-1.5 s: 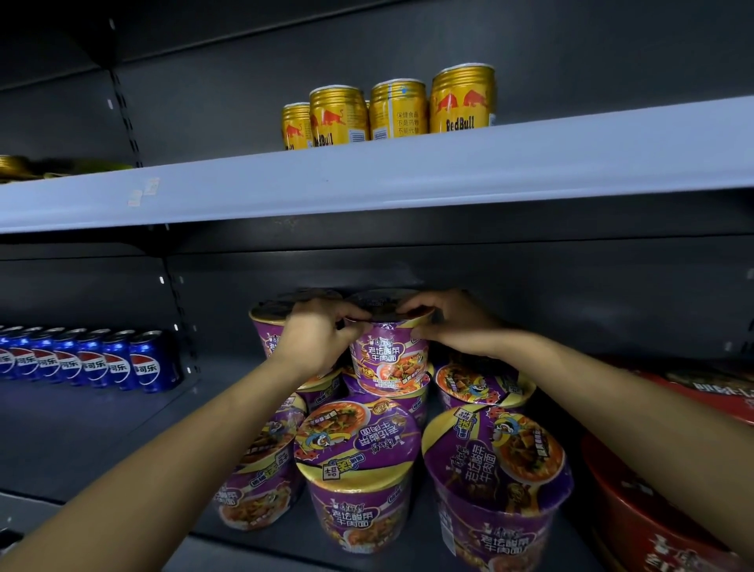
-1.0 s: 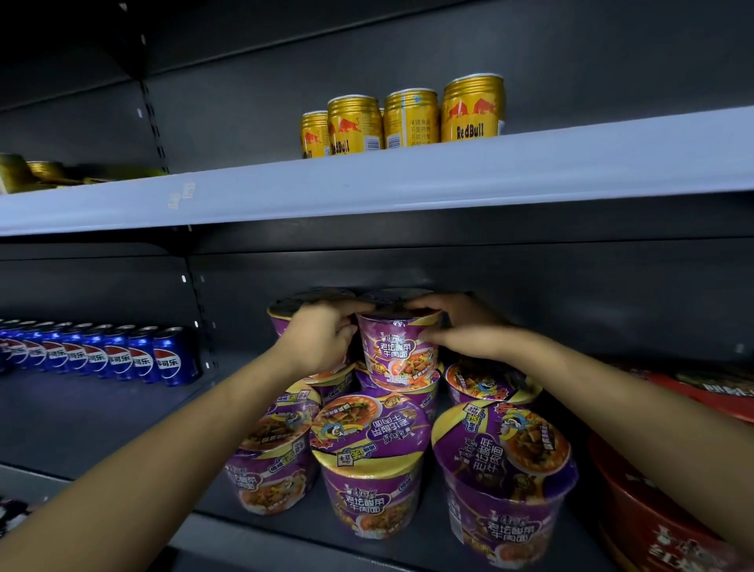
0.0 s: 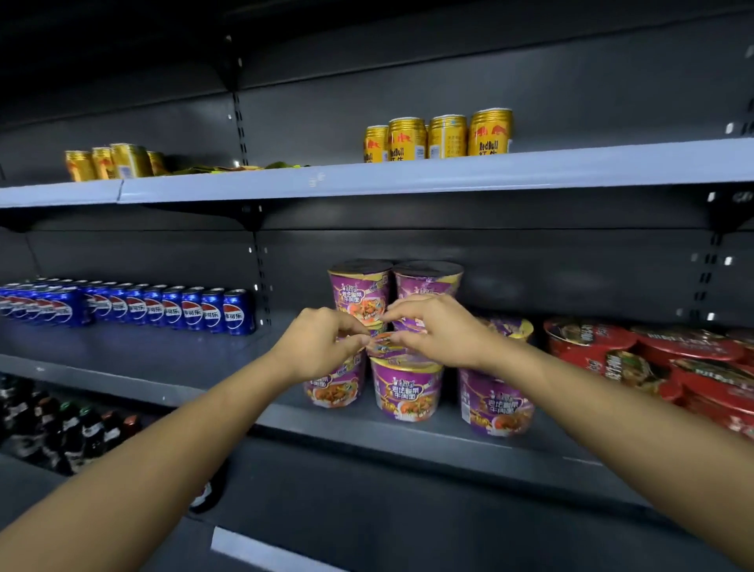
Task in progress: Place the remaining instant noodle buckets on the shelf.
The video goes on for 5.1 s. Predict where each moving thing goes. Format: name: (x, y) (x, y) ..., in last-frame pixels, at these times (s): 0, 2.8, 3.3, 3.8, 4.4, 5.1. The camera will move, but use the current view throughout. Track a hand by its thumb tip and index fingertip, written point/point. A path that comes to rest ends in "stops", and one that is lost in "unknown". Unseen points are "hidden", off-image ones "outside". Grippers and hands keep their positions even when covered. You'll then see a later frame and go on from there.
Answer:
left hand: (368, 335)/(370, 337) outside unknown
right hand: (390, 335)/(380, 317) outside unknown

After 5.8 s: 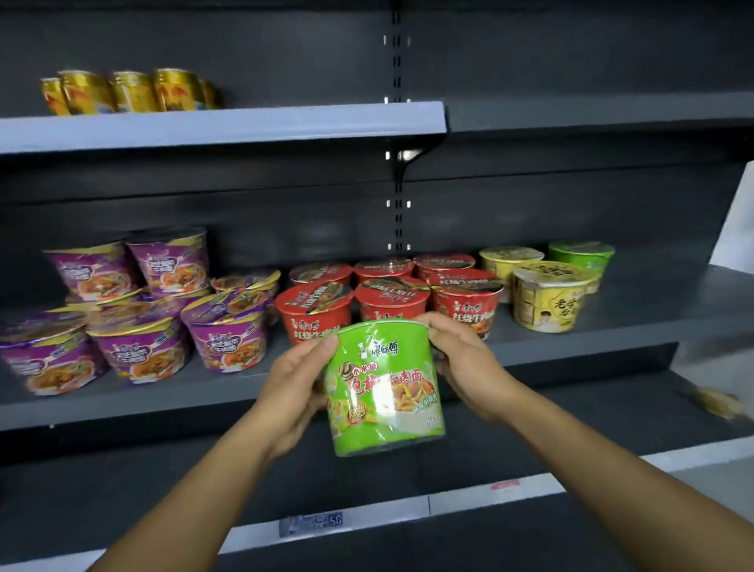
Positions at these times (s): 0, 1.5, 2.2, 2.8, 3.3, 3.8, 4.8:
green instant noodle bucket: (383, 387) (582, 224) (653, 217) (654, 237) (636, 262) (625, 264) (628, 262)
left hand: (337, 343)/(356, 347) (596, 191)/(588, 184) (665, 193)/(655, 184) (661, 215)/(650, 211) (633, 245)/(629, 233) (616, 254)/(600, 247) (605, 245)/(599, 242)
right hand: (420, 330)/(402, 340) (600, 193)/(587, 183) (673, 195)/(657, 184) (663, 219)/(657, 208) (642, 249)/(635, 237) (641, 255)/(629, 244) (641, 259)/(631, 244)

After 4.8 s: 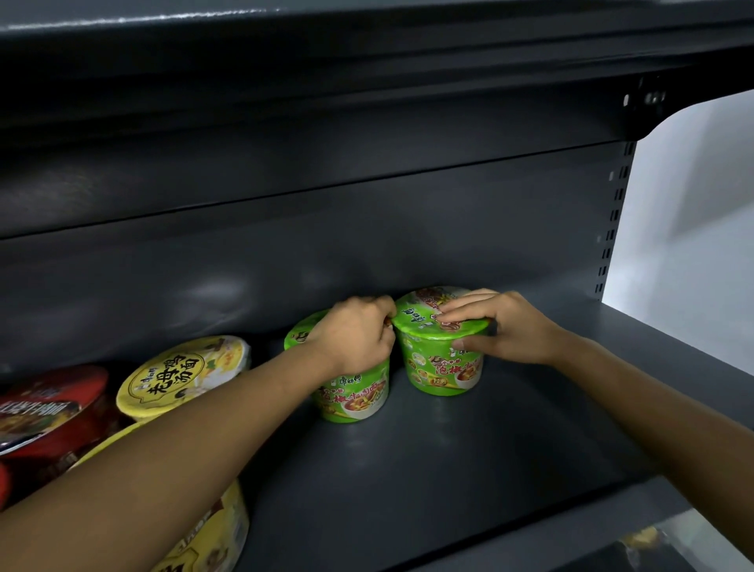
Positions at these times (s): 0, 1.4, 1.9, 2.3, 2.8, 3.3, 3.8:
left hand: (387, 324)/(388, 312) (385, 321)/(384, 317) (326, 326)/(334, 317) (129, 371)/(152, 359) outside unknown
right hand: (452, 346)/(436, 316) (455, 319)/(432, 300) (351, 319)/(334, 307) (133, 364)/(119, 354) outside unknown

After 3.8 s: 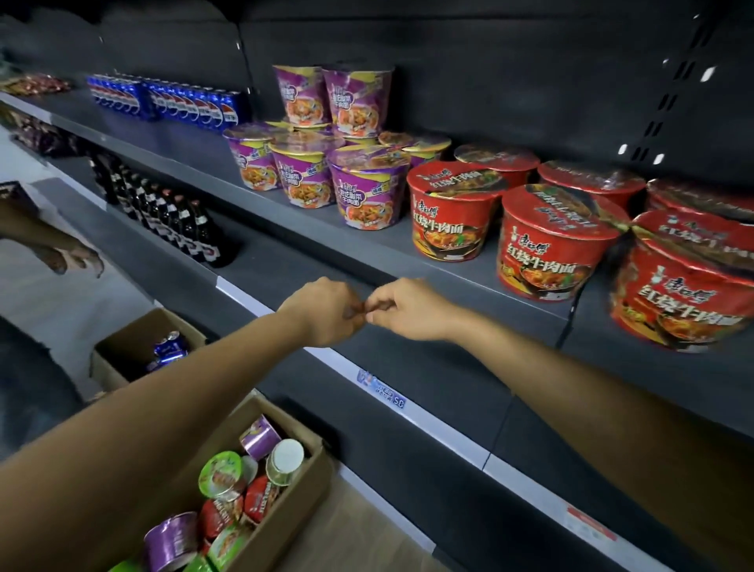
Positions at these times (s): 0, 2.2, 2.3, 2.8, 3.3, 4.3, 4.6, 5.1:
green instant noodle bucket: (223, 475) (223, 475) (223, 475) (223, 472) (224, 485) (215, 417) (248, 391) (349, 377)
left hand: (365, 314)/(354, 318) (211, 497)/(212, 480) (211, 502)/(213, 479) (219, 495)/(218, 467) (216, 476)/(223, 472) (218, 389)/(225, 387) (252, 361)/(256, 363) (357, 334)/(363, 343)
right hand: (364, 316)/(362, 319) (236, 495)/(237, 481) (236, 491)/(234, 475) (233, 482)/(222, 468) (231, 474)/(230, 469) (222, 391)/(228, 387) (257, 364)/(262, 359) (366, 345)/(369, 337)

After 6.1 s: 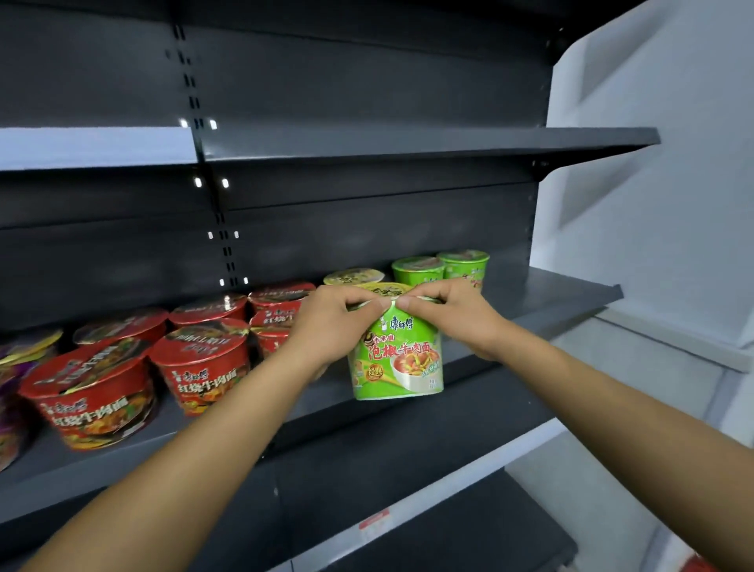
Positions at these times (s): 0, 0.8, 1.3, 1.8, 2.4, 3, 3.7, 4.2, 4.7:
green instant noodle bucket: (396, 349) (500, 295) (512, 289) (519, 284) (509, 280) (489, 280) (476, 280) stops
left hand: (388, 298)/(391, 302) (512, 251)/(511, 251) (526, 249)/(524, 249) (532, 247)/(531, 248) (529, 255)/(528, 249) (515, 258)/(499, 255) (500, 257)/(485, 248) stops
right hand: (394, 301)/(391, 306) (516, 255)/(511, 257) (533, 250)/(530, 249) (539, 247)/(534, 247) (539, 255)/(532, 248) (525, 261)/(516, 252) (516, 258)/(507, 251) stops

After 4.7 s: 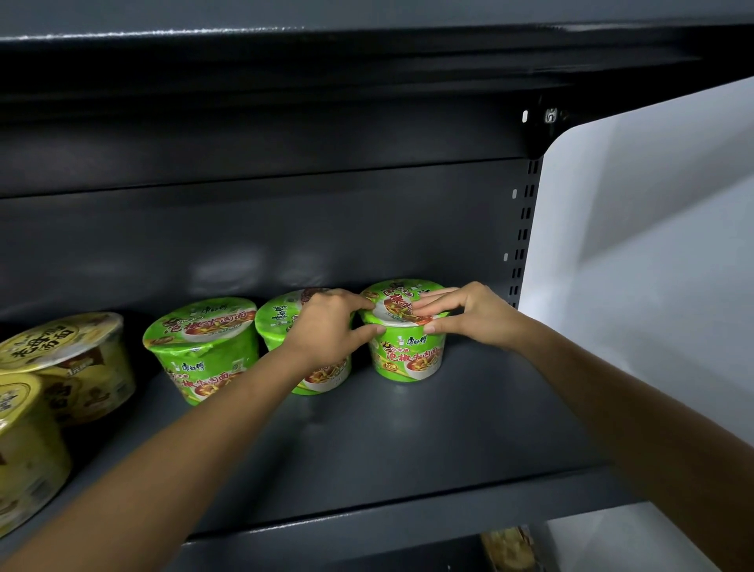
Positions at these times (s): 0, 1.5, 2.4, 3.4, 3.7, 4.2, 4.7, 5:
left hand: (381, 327)/(373, 302) (317, 320)/(315, 299) outside unknown
right hand: (423, 331)/(412, 310) (323, 329)/(310, 310) outside unknown

